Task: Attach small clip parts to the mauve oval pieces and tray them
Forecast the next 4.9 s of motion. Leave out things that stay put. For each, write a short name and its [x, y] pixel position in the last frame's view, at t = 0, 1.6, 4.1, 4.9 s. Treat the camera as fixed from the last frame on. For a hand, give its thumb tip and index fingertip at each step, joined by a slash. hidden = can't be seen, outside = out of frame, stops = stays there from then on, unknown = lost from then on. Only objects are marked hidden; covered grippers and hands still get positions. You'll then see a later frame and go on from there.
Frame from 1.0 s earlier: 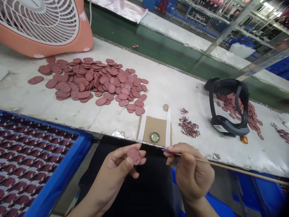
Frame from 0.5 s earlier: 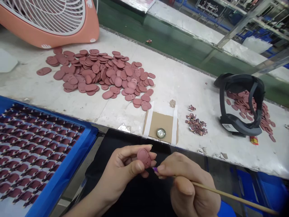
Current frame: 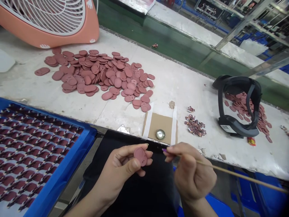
wooden glue stick with purple tip: [224, 171] [226, 168] [231, 113] [201, 199]
mauve oval piece: [140, 157] [143, 158] hidden [140, 174]
small maroon and white clip part: hidden hidden [179, 103] [148, 168]
right hand: [182, 154]/[167, 151] [186, 152]/[168, 152] [182, 101]/[182, 97] [149, 177]/[147, 173]

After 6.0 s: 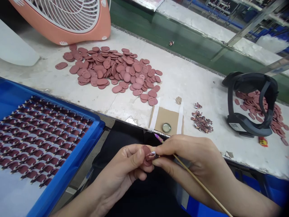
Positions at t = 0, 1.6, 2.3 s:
wooden glue stick with purple tip: [196, 180] [175, 181] [193, 181]
mauve oval piece: [147, 155] [140, 161] [138, 149]
small maroon and white clip part: [152, 156] [146, 173] [143, 151]
left hand: [148, 149]/[153, 157] [141, 167]/[144, 156] [137, 144]/[144, 150]
right hand: [155, 161]/[151, 159] [152, 166]/[145, 166] [148, 152]/[143, 155]

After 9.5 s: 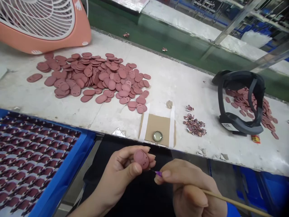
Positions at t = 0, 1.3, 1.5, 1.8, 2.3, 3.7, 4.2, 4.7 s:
wooden glue stick with purple tip: [219, 197] [222, 165] [217, 180] [213, 180] [224, 154] hidden [189, 55] [235, 160]
small maroon and white clip part: hidden hidden hidden hidden hidden [182, 41] [188, 47] [170, 134]
right hand: [199, 201]/[167, 178] [185, 153]/[168, 153] [183, 177]/[161, 170] [172, 174]/[154, 168] [172, 141]/[163, 141] [200, 32]/[197, 37] [181, 45]/[184, 43] [172, 135]/[164, 132]

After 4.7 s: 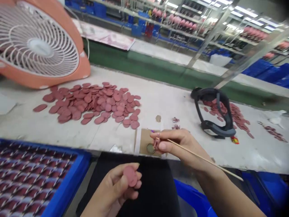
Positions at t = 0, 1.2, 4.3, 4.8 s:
wooden glue stick with purple tip: [196, 155] [172, 211] hidden [158, 211]
mauve oval piece: hidden [133, 194] [120, 201] [120, 191]
small maroon and white clip part: [157, 143] [142, 190] outside [127, 191]
right hand: [156, 144]/[152, 142] [143, 199]/[136, 195] unknown

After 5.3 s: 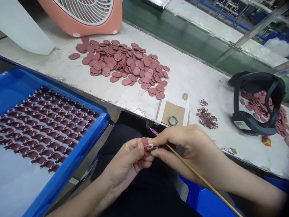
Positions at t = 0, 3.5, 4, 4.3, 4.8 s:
wooden glue stick with purple tip: [195, 172] hidden hidden [185, 136] [191, 146]
left hand: [148, 143]/[149, 149] [2, 98]/outside [105, 66]/[109, 68] [162, 131]/[171, 113] [170, 149]/[176, 132]

